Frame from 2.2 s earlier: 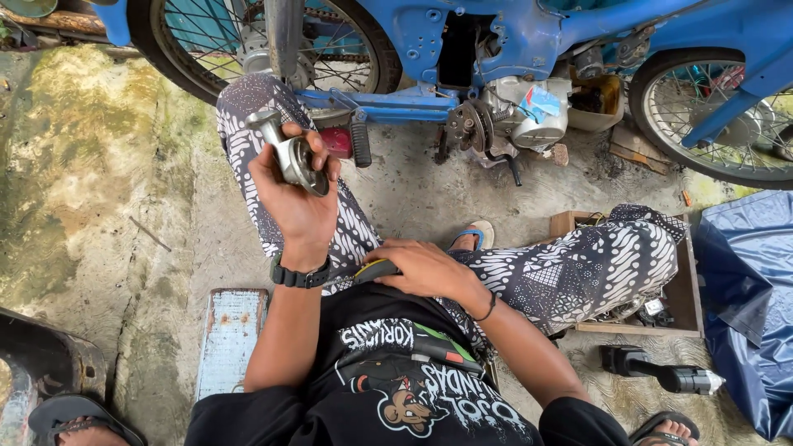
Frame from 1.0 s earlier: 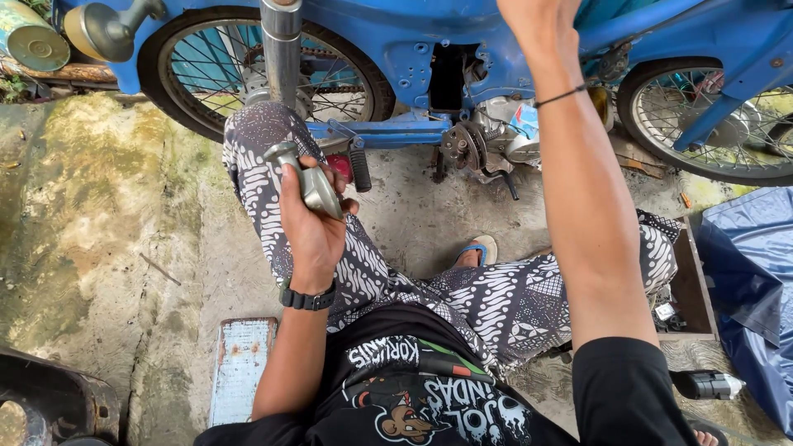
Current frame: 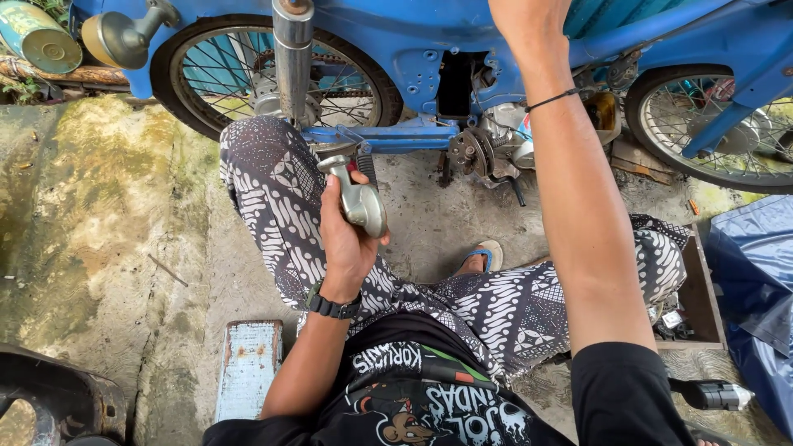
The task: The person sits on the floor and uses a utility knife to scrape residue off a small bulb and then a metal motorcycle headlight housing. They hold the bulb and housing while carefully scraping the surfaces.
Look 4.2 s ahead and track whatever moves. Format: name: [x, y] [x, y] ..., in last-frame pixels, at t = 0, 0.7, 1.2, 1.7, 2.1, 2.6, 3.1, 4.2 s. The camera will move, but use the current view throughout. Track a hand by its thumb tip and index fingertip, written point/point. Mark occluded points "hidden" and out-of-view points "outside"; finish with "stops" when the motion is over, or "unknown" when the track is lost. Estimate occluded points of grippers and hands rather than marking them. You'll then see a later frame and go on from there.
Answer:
silver metal lamp housing: [354, 195] [367, 194] [400, 183] [407, 179] [410, 166] [423, 176] [431, 177] [472, 235]
yellow utility knife: hidden [631, 24] [527, 160] [523, 187] [533, 197] [524, 218] [532, 225] [547, 293]
left hand: [331, 178]/[364, 182] [337, 170]/[372, 177] [378, 158]/[414, 160] [388, 159]/[412, 157] [399, 177]/[421, 140] [396, 178]/[431, 161] [410, 172]/[441, 163] [472, 213]/[494, 228]
right hand: outside [615, 3]/[588, 3] [489, 152]/[491, 135] [485, 184]/[501, 152] [489, 187]/[507, 164] [475, 206]/[488, 191] [483, 209]/[496, 195] [509, 273]/[520, 263]

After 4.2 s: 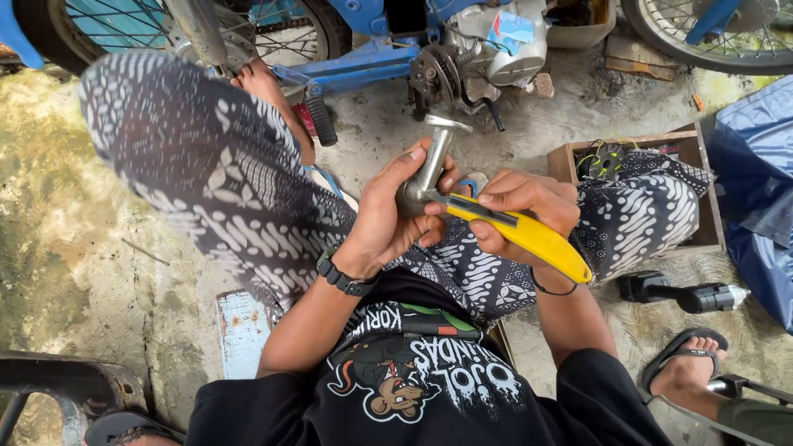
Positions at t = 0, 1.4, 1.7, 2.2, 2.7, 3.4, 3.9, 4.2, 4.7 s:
silver metal lamp housing: [425, 176] [423, 196] [424, 199] [423, 197] [420, 202] [417, 203] stops
yellow utility knife: [515, 232] [505, 240] [499, 244] [496, 244] [493, 247] [494, 248] [496, 242] stops
left hand: [421, 150]/[452, 163] [418, 162]/[436, 174] [416, 161]/[438, 174] [418, 166]/[432, 179] [415, 168]/[430, 178] [408, 172]/[438, 181] [406, 168]/[431, 182] [406, 168]/[430, 181] [405, 181]/[436, 179]
right hand: [471, 215]/[484, 200] [459, 226]/[473, 211] [459, 225]/[472, 212] [456, 225]/[470, 213] [462, 228]/[471, 213] [459, 223]/[473, 213] [459, 218]/[475, 209] stops

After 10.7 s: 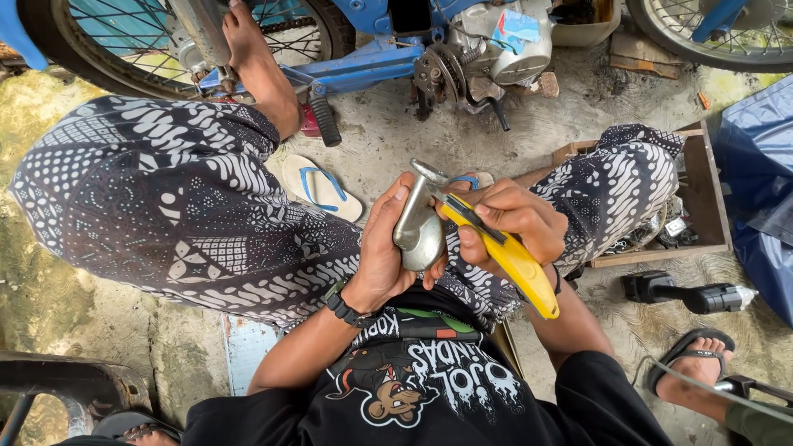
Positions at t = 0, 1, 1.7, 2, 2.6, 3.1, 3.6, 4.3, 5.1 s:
silver metal lamp housing: [420, 221] [420, 220] [420, 221] [418, 221] [416, 223] [414, 222] [408, 214] [403, 201] [400, 201]
yellow utility knife: [502, 249] [497, 259] [498, 259] [501, 248] [497, 262] [499, 260] [500, 239] [489, 235] [473, 172]
left hand: [402, 195]/[430, 208] [402, 188]/[420, 207] [402, 193]/[422, 208] [401, 190]/[421, 207] [404, 194]/[438, 189] [399, 194]/[428, 181] [388, 180]/[425, 192] [383, 170]/[417, 179] [373, 166]/[419, 178]
right hand: [460, 228]/[475, 220] [456, 230]/[471, 221] [452, 229]/[469, 220] [453, 230]/[471, 219] [456, 237]/[472, 227] [456, 232]/[472, 223] [456, 225]/[470, 202] [520, 280]/[462, 185] [456, 179]/[433, 150]

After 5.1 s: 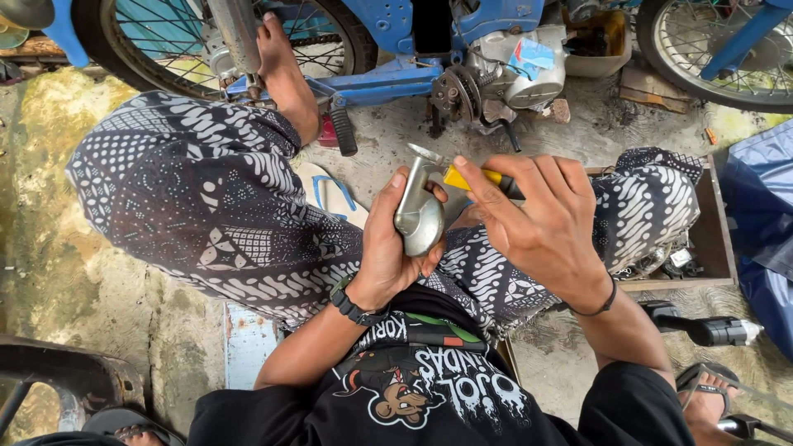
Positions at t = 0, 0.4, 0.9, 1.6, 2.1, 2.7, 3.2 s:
silver metal lamp housing: [419, 208] [419, 210] [421, 212] [417, 213] [410, 181] [440, 167] [437, 157]
yellow utility knife: [493, 183] [483, 196] [494, 185] [493, 184] [477, 182] [511, 115] [488, 111]
left hand: [396, 173]/[438, 188] [399, 177]/[428, 188] [400, 176]/[433, 199] [404, 178]/[421, 199] [387, 196]/[408, 174] [409, 161]/[428, 131] [411, 131]/[448, 98]
right hand: [475, 189]/[456, 161] [459, 206]/[453, 177] [460, 201]/[453, 178] [450, 193]/[452, 182] [449, 193]/[451, 162] [472, 131]/[457, 134] [464, 143]/[452, 92]

